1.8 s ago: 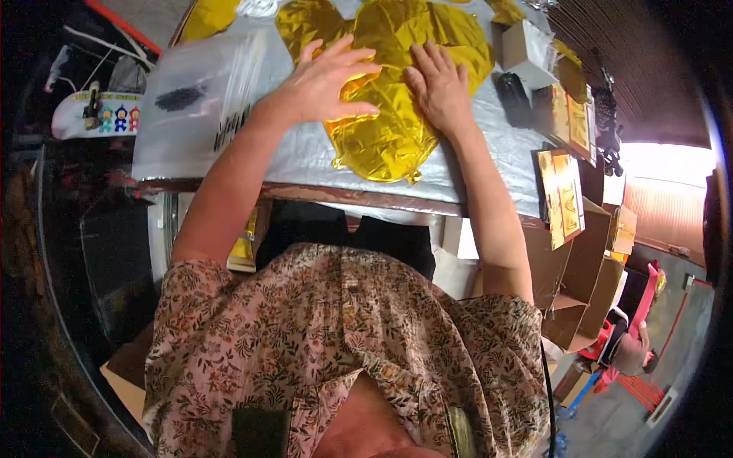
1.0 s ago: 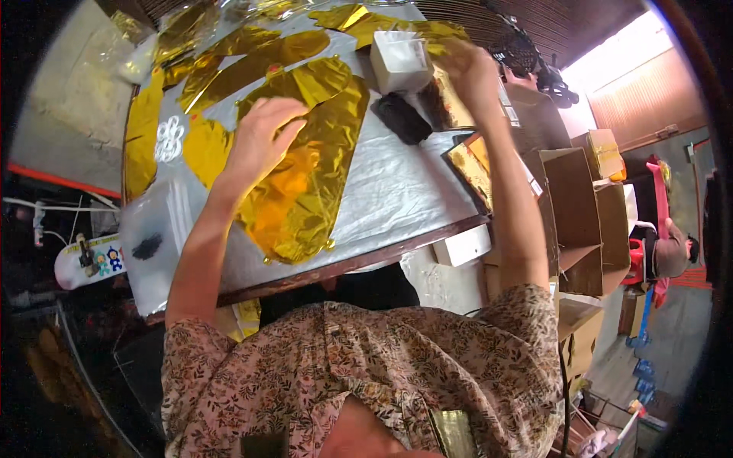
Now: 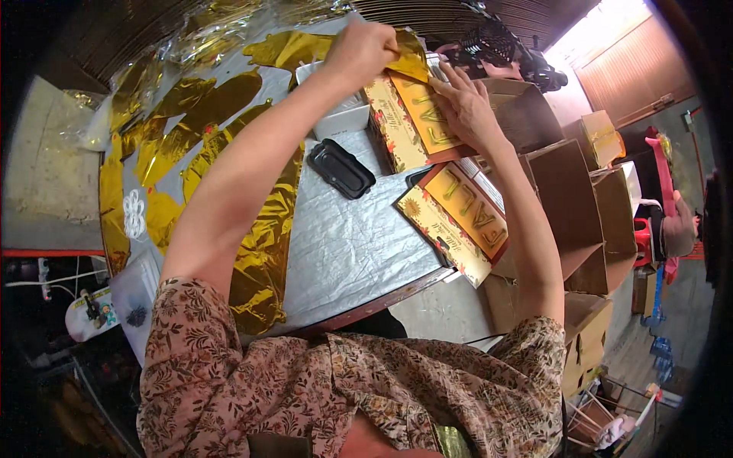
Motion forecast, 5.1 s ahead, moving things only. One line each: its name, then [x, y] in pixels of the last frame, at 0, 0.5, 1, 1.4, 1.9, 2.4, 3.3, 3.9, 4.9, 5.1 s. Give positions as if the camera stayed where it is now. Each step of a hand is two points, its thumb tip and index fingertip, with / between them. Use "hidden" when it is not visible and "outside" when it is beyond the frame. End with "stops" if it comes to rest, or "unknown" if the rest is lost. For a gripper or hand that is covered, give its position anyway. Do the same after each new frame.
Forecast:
gold foil letter balloon, long with valve tab: [326, 48] [382, 18] outside outside [41, 355] [170, 270] [182, 262] [234, 223] [244, 249] [243, 249]
left hand: [393, 54]/[388, 49] outside outside unknown
right hand: [440, 99]/[430, 75] [403, 107]/[408, 73] [405, 102]/[408, 82] [408, 57]/[405, 13] unknown

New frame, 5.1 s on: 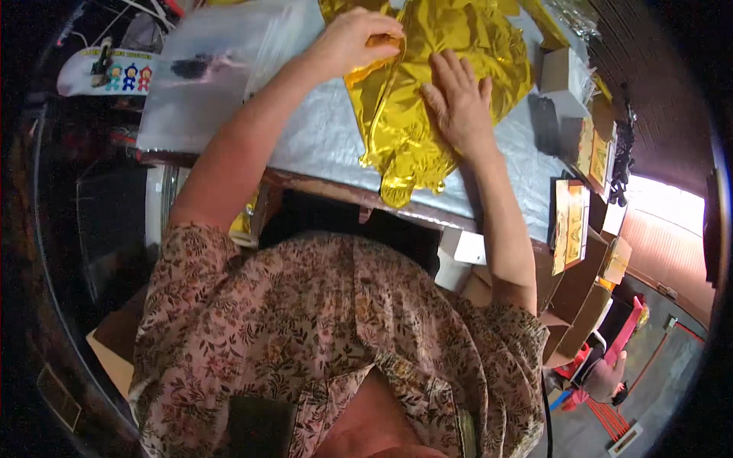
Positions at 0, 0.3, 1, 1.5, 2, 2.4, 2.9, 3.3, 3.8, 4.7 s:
gold foil letter balloon, wide A shape: [364, 92] [364, 92] [364, 92] [364, 92] [364, 92] [364, 92] [364, 92] [377, 60] [377, 49] [387, 61]
left hand: [395, 50]/[399, 34] [394, 49]/[398, 31] [404, 66]/[409, 47] [405, 65]/[407, 46] [404, 66]/[407, 47] [402, 63]/[405, 45] [356, 37]/[349, 11] [338, 35]/[322, 14] outside [342, 34]/[320, 18]

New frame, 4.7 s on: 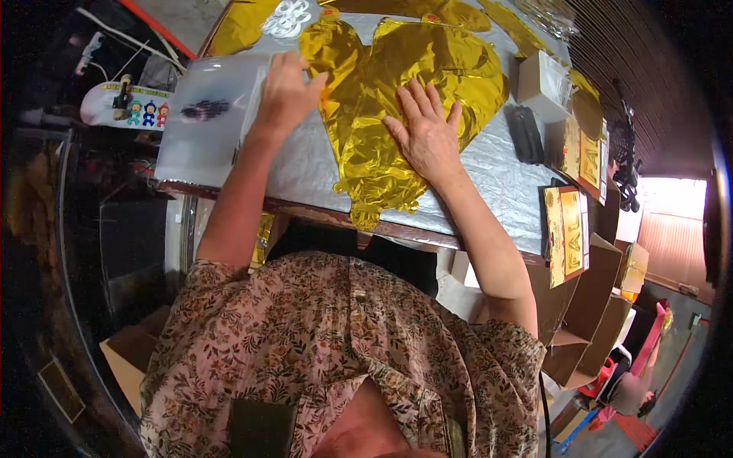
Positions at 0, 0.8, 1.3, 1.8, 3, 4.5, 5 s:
gold foil letter balloon, wide A shape: [347, 97] [347, 95] [339, 94] [342, 95] [364, 105] [374, 117] [382, 101]
left hand: [322, 76]/[302, 64] [382, 41]/[357, 29] [368, 41]/[349, 28] [373, 41]/[353, 21] [368, 66]/[378, 56] [380, 69]/[389, 55] [383, 73]/[388, 67]

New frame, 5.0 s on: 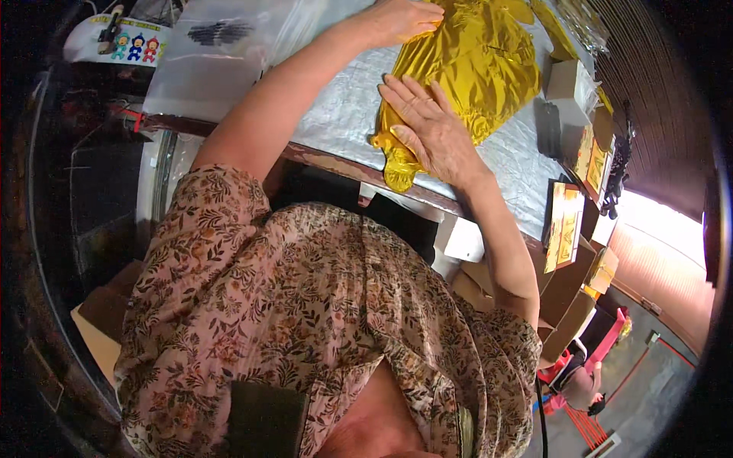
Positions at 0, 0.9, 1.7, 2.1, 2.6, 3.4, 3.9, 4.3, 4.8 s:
gold foil letter balloon, wide A shape: [412, 60] [398, 87] [407, 62] [412, 64] [449, 93] [491, 72] stops
gold foil letter balloon, long with valve tab: [447, 78] [440, 87] [444, 77] [446, 81] [436, 94] [437, 90] [431, 88] [431, 88] [446, 75]
left hand: [422, 32]/[427, 28] [438, 54]/[437, 13] [446, 31]/[449, 18] [462, 41]/[471, 28] [465, 46]/[473, 29] [466, 50]/[468, 37] [468, 45]/[468, 35] [461, 42]/[458, 39] outside
right hand: [397, 127]/[385, 89] [409, 119]/[404, 80] [389, 139]/[378, 106] unknown

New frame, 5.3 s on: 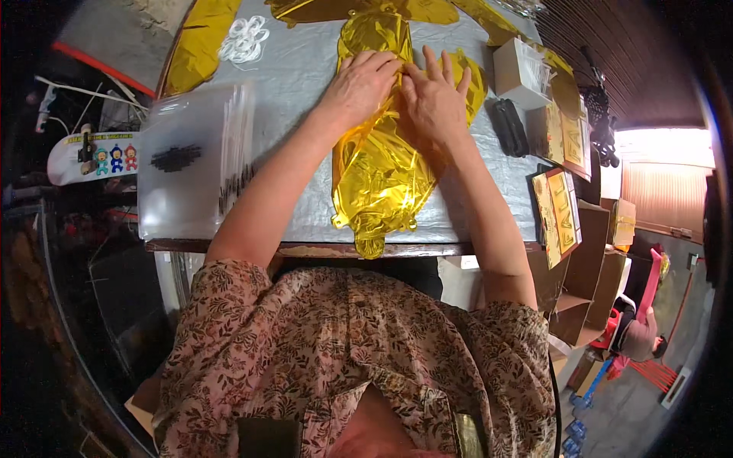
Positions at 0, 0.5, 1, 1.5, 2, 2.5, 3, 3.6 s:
gold foil letter balloon, wide A shape: [401, 143] [401, 143] [401, 143] [401, 143] [401, 143] [416, 137] [402, 142] [380, 143]
right hand: [404, 80]/[409, 61] [413, 43]/[412, 26] [415, 75]/[426, 42] [362, 144]/[349, 118] [372, 205]/[360, 177] [459, 110]/[480, 114] [475, 89]/[477, 71] [394, 104]/[410, 77]

